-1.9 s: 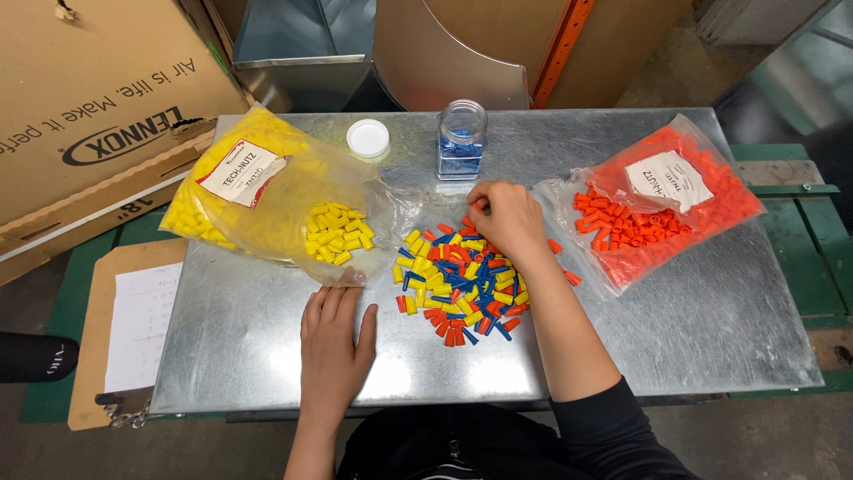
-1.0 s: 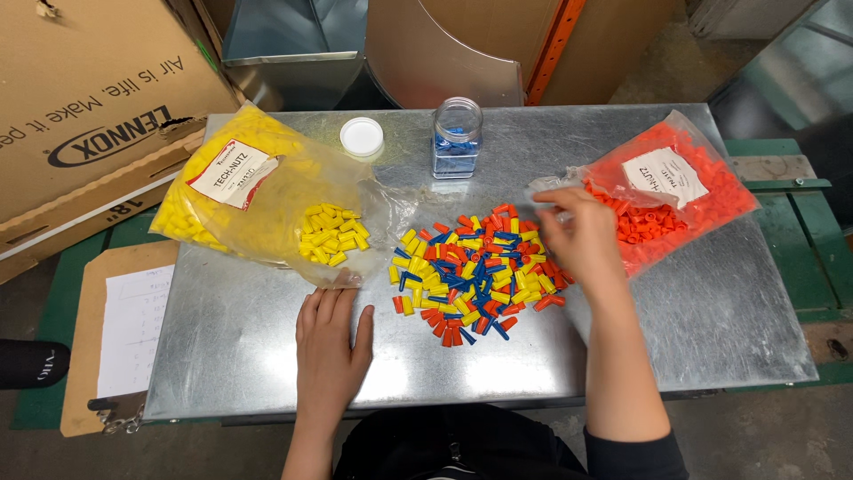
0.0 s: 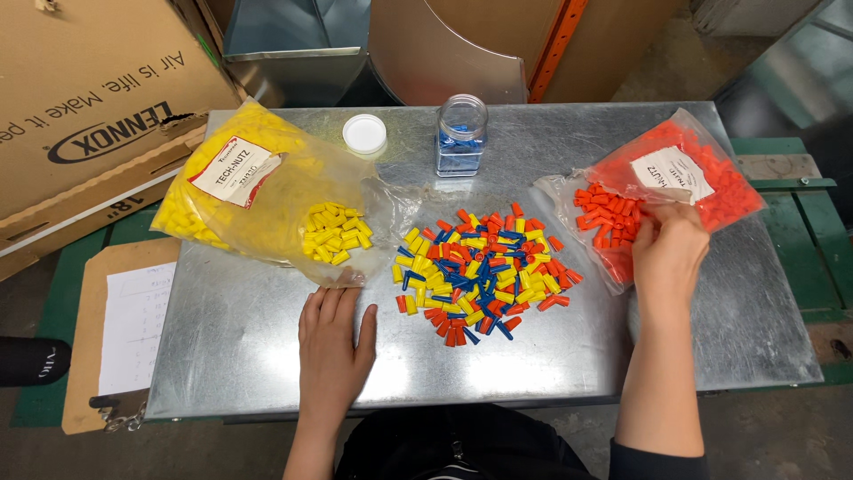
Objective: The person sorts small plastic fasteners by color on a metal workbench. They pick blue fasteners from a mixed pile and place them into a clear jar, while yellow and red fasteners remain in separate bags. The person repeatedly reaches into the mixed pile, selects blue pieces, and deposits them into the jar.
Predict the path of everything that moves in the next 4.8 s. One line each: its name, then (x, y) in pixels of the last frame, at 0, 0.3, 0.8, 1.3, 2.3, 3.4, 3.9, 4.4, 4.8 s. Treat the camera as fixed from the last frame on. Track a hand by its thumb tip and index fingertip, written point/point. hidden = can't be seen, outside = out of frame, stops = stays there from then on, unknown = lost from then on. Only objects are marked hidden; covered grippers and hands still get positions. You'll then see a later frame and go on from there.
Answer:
yellow wire nut: (534, 235) (534, 235) (534, 235) (534, 235) (527, 218) hidden hidden hidden hidden
yellow wire nut: (520, 225) (520, 225) (520, 225) (520, 225) (520, 225) hidden (512, 218) (381, 223) hidden
right hand: (649, 222)/(646, 211) (535, 213)/(537, 203) (511, 215)/(506, 203) (629, 225)/(616, 211) (526, 226)/(521, 215) (439, 204)/(428, 196) (502, 228)/(512, 207) (370, 230)/(370, 222) (419, 217)/(408, 209)

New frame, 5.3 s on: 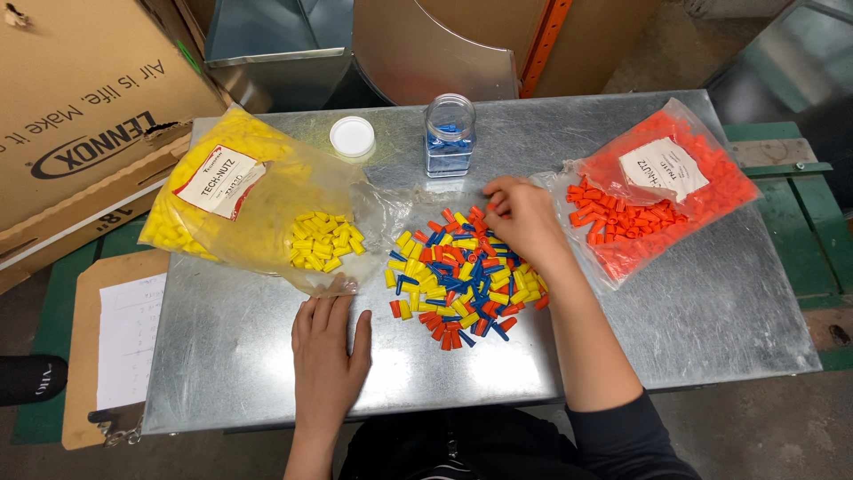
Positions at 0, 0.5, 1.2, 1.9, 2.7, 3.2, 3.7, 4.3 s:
red wire nut: (518, 218) (518, 218) (609, 208) hidden hidden hidden hidden hidden
right hand: (494, 217)/(485, 198) (637, 196)/(634, 175) (599, 217)/(592, 203) (512, 219)/(494, 214) (599, 192)/(601, 180) (493, 213)/(477, 213) (628, 195)/(623, 183) (488, 211)/(476, 207)

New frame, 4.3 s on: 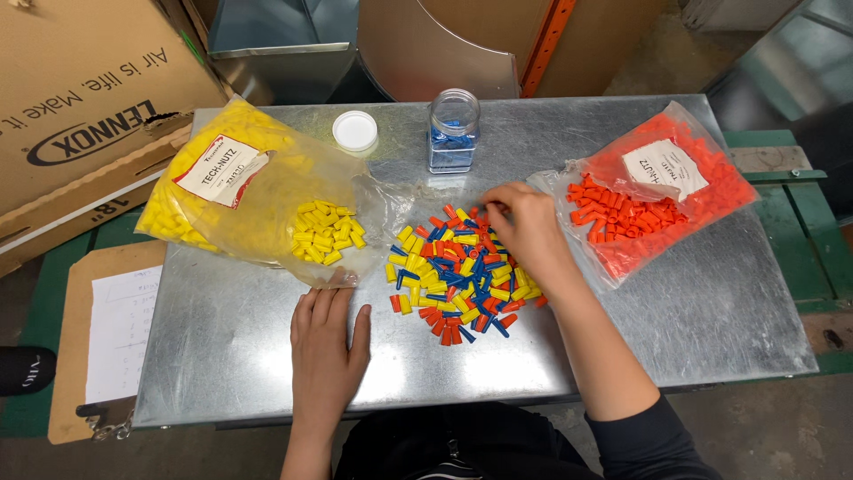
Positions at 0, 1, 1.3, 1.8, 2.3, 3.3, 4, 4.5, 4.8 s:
red wire nut: hidden hidden hidden (486, 220) (486, 220) (486, 220) (485, 217) (484, 215) (565, 203)
right hand: (490, 208)/(477, 203) (619, 202)/(612, 185) (528, 231)/(531, 222) (636, 202)/(629, 175) (550, 249)/(546, 234) (537, 237)/(528, 222) (407, 224)/(399, 217) (481, 221)/(481, 209) (561, 215)/(552, 203)

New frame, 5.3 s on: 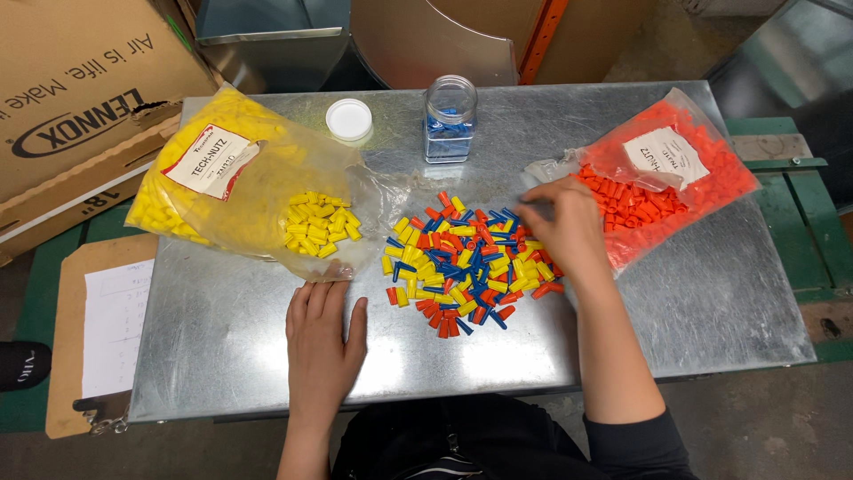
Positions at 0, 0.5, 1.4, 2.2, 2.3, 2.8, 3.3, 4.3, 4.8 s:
blue plastic anchor: (510, 215) (503, 113) hidden hidden hidden hidden hidden hidden hidden
blue plastic anchor: hidden hidden hidden (464, 212) (464, 212) (478, 148) hidden hidden hidden
right hand: (525, 203)/(529, 194) (499, 118)/(497, 112) (463, 212)/(458, 217) (487, 120)/(474, 118) (481, 178)/(468, 176) (472, 167)/(467, 165) (475, 184)/(481, 166) (435, 199)/(441, 201) (534, 214)/(555, 224)

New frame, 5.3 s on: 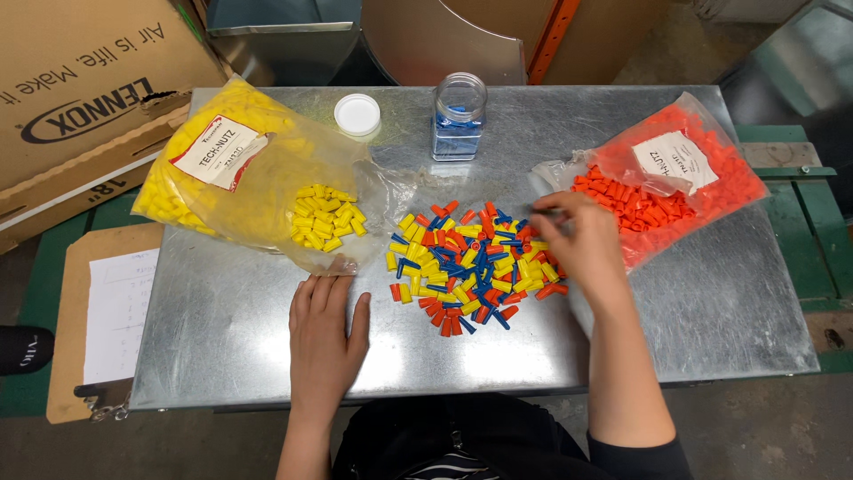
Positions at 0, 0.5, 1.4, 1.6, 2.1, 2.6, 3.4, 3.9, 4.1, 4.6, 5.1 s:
red wire nut: (490, 209) (518, 204) hidden hidden hidden hidden hidden hidden hidden hidden hidden
red wire nut: hidden hidden hidden (496, 218) (514, 203) hidden hidden hidden hidden hidden hidden
blue plastic anchor: hidden hidden hidden hidden (485, 207) (485, 207) (494, 110) hidden hidden hidden hidden
blue plastic anchor: hidden hidden hidden hidden hidden (503, 214) (503, 214) (503, 214) (510, 208) (469, 90) hidden
right hand: (539, 213)/(543, 200) (501, 210)/(502, 210) (463, 208)/(469, 203) (479, 213)/(476, 212) (501, 215)/(495, 212) (639, 183)/(649, 181) (489, 118)/(491, 114) (510, 211)/(507, 199) (513, 215)/(507, 206) (474, 100)/(460, 81) (476, 220)/(469, 214)

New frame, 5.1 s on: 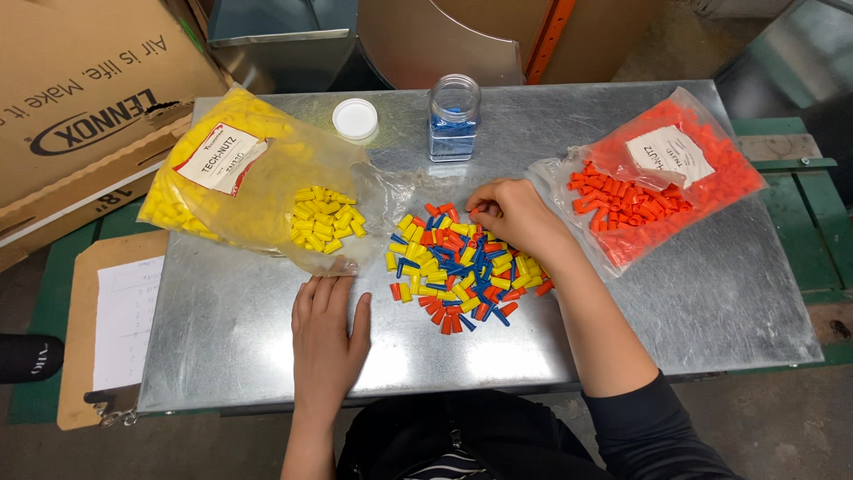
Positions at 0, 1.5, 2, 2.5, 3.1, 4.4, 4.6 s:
red wire nut: hidden (524, 232) (520, 226) (549, 206) hidden hidden hidden
blue plastic anchor: hidden (525, 205) (525, 205) (525, 205) (541, 191) hidden hidden
right hand: (475, 218)/(468, 211) (644, 194)/(641, 189) (520, 231)/(521, 220) (539, 224)/(546, 211) (563, 204)/(554, 197) (410, 214)/(403, 210) (420, 219)/(402, 217)

